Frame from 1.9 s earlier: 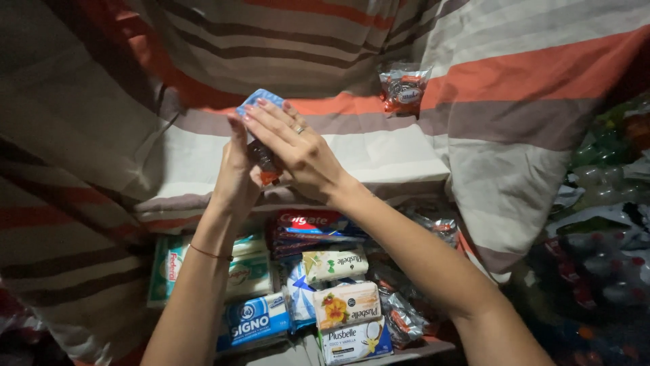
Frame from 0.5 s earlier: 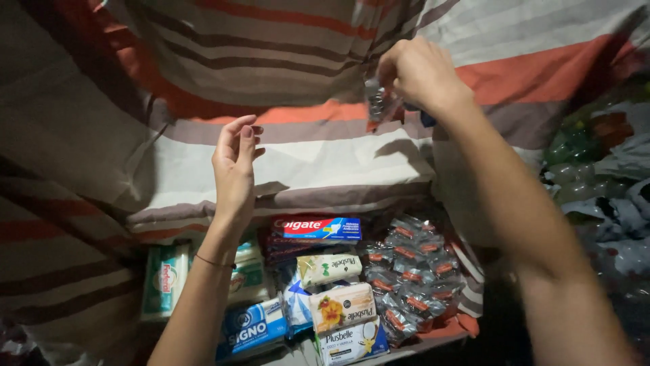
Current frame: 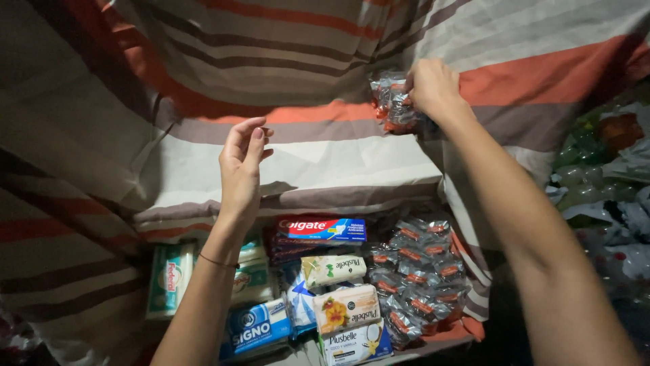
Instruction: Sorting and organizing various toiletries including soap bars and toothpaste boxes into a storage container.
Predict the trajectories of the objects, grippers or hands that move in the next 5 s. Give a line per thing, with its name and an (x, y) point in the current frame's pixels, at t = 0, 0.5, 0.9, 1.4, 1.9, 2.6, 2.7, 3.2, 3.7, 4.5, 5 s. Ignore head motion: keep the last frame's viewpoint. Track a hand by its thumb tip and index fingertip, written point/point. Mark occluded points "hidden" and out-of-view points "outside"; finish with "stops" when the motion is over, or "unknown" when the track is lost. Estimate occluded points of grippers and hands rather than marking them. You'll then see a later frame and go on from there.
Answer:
blue patterned cloth: (427, 123) (426, 125) (427, 133) (429, 145) (432, 164) (313, 101) (313, 109) (300, 158) (238, 117) (225, 149) (227, 131)
steel scourer in clear and orange packet: hidden hidden hidden (408, 235) (373, 184) (266, 129) (265, 129) (255, 123) (242, 133) (228, 131) (219, 139)
left hand: (260, 131)/(264, 122) (265, 133)/(267, 122) (266, 134)/(267, 120) (268, 134)/(268, 121) (280, 137)/(283, 126) (274, 135)/(272, 122) (275, 135)/(272, 126) (258, 127)/(252, 116) (227, 129)/(248, 114) (186, 122)/(242, 116) (190, 130)/(233, 119)
right hand: (419, 98)/(405, 92) (393, 92)/(411, 76) (411, 192)/(408, 182) (408, 245)/(409, 242) (391, 169)/(392, 166) (307, 98)/(324, 48) (316, 115)/(317, 60) (294, 154)/(280, 106) (282, 164)/(240, 129) (245, 197)/(229, 167) (252, 160)/(235, 143)

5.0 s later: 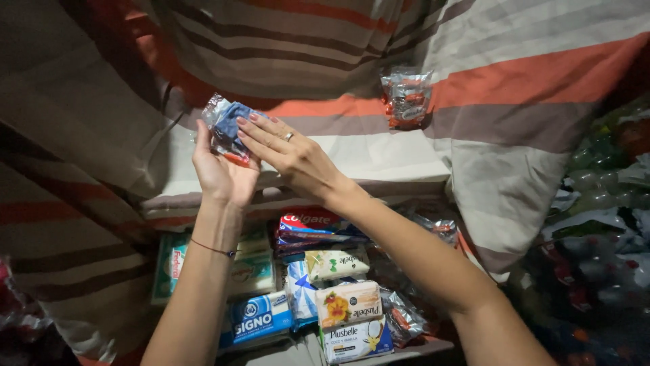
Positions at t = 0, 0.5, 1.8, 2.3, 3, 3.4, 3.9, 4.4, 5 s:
blue patterned cloth: (234, 122) (228, 122) (223, 126) (237, 116) (253, 107) (238, 121) (272, 109) (291, 129) (233, 128)
steel scourer in clear and orange packet: (225, 130) (215, 125) (239, 112) (261, 125) (242, 130) (219, 129) (247, 114) (235, 113) (229, 114)
left hand: (196, 120)/(240, 111) (227, 126)/(240, 111) (186, 121)/(266, 103) (210, 111)/(275, 101) (212, 118)/(252, 109) (165, 128)/(217, 95) (258, 125)/(213, 97) (243, 111)/(232, 103) (211, 112)/(246, 118)
right hand: (258, 152)/(240, 135) (258, 149)/(231, 133) (259, 166)/(223, 145) (260, 162)/(233, 126) (275, 141)/(255, 104) (243, 174)/(238, 120) (280, 127)/(269, 104) (288, 118)/(286, 123) (253, 163)/(236, 148)

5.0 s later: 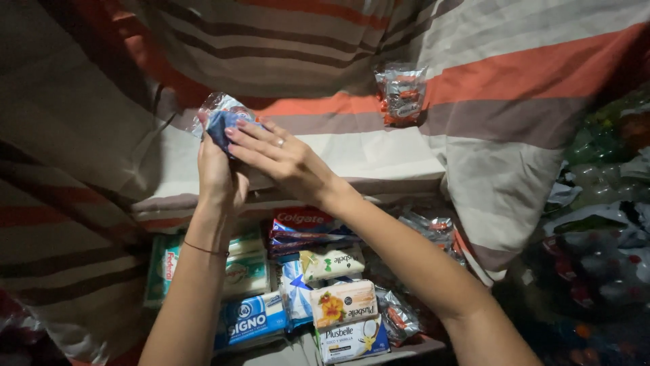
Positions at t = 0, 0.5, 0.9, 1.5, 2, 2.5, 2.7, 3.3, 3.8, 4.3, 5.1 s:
blue patterned cloth: (224, 128) (223, 135) (241, 112) (214, 130) (237, 114) (212, 123) (218, 114) (250, 103) (307, 131) (326, 125) hidden
steel scourer in clear and orange packet: (220, 114) (218, 122) (225, 131) (216, 117) (224, 130) (252, 110) (263, 109) (252, 140) (262, 137) (290, 137) (410, 117)
left hand: (203, 112)/(238, 118) (207, 119)/(232, 117) (206, 123)/(225, 114) (207, 122)/(227, 114) (190, 119)/(227, 100) (170, 129)/(240, 90) (181, 124)/(256, 94) (231, 121)/(249, 116) (233, 116)/(247, 98) (264, 123)/(256, 107) (257, 123)/(263, 114)
right hand: (245, 163)/(228, 148) (242, 170)/(231, 158) (268, 144)/(244, 130) (240, 165)/(219, 150) (267, 142)/(235, 113) (247, 159)/(213, 143) (249, 149)/(217, 132) (276, 131)/(246, 99) (293, 109)/(278, 100) (309, 124)/(301, 116) (426, 104)/(420, 103)

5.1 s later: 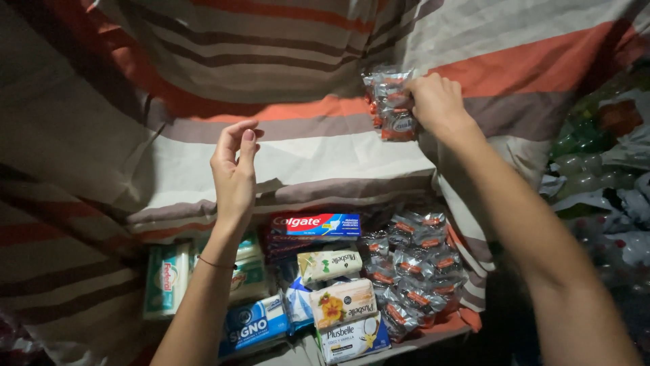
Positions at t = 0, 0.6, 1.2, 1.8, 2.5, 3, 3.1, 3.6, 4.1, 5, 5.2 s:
blue patterned cloth: hidden hidden (431, 170) (423, 203) (391, 216) (434, 185) (427, 197) (414, 203) (422, 173) (300, 126) (280, 105)
steel scourer in clear and orange packet: hidden hidden hidden hidden hidden (414, 231) (414, 231) (406, 232) (391, 209) (272, 110) (276, 92)
left hand: (251, 130)/(256, 121) (257, 133)/(257, 122) (261, 138)/(262, 126) (266, 139)/(266, 126) (374, 198)/(370, 192) (330, 181)/(329, 173) (322, 178)/(322, 171) (296, 164)/(298, 157) (320, 193)/(296, 148) (281, 98)/(284, 105) (277, 83)/(292, 95)
right hand: (415, 104)/(408, 104) (415, 105)/(414, 96) (437, 180)/(421, 128) (425, 202)/(422, 169) (383, 214)/(382, 177) (447, 207)/(422, 196) (443, 220)/(415, 205) (401, 228)/(406, 218) (407, 196)/(416, 194) (304, 129)/(295, 113) (285, 134)/(275, 114)

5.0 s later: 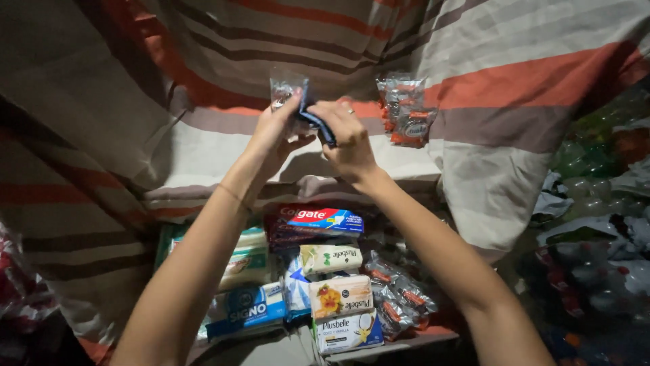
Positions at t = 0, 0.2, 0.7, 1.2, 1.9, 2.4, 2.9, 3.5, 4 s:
blue patterned cloth: (314, 120) (296, 99) (292, 96) (291, 115) (301, 100) (287, 104) (309, 82) (285, 99) (295, 91)
steel scourer in clear and orange packet: (288, 104) (294, 86) (281, 87) (284, 89) (277, 88) (281, 86) (281, 89) (294, 82) (284, 94)
left hand: (298, 92)/(300, 100) (296, 78)/(308, 92) (286, 72)/(307, 85) (275, 74)/(303, 90) (272, 72)/(296, 83) (274, 76)/(299, 87) (273, 77)/(288, 76) (266, 64)/(317, 84) (270, 72)/(304, 78)
right hand: (318, 124)/(310, 106) (299, 127)/(291, 107) (303, 125)/(290, 110) (303, 130)/(290, 126) (309, 111)/(305, 91) (295, 129)/(283, 119) (308, 109)/(311, 80) (306, 123)/(278, 105) (313, 118)/(298, 82)

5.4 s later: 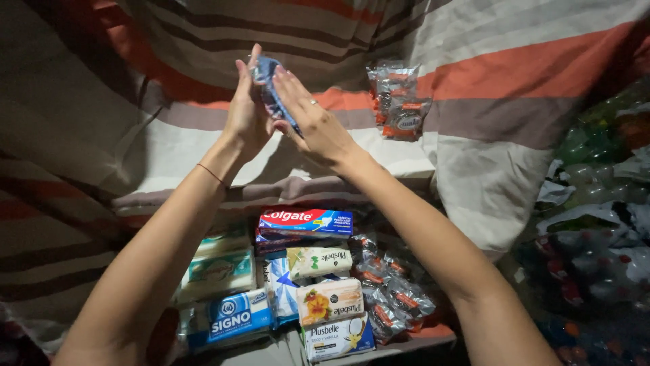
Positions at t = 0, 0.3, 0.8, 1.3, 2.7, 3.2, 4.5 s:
blue patterned cloth: (272, 91) (301, 84) (314, 102) (304, 76) (294, 71) (260, 80) (288, 84)
steel scourer in clear and orange packet: (264, 85) (287, 82) (284, 78) (257, 76) (263, 83) (266, 68) (290, 117)
left hand: (239, 61)/(258, 45) (272, 69)/(279, 48) (288, 80)/(285, 67) (263, 65)/(263, 64) (248, 67)/(268, 64) (243, 66)/(281, 66) (273, 70)/(314, 72)
right hand: (273, 125)/(275, 77) (285, 112)/(300, 62) (317, 109)/(309, 103) (330, 101)/(307, 64) (322, 95)/(299, 66) (287, 113)/(257, 93) (304, 106)/(284, 70)

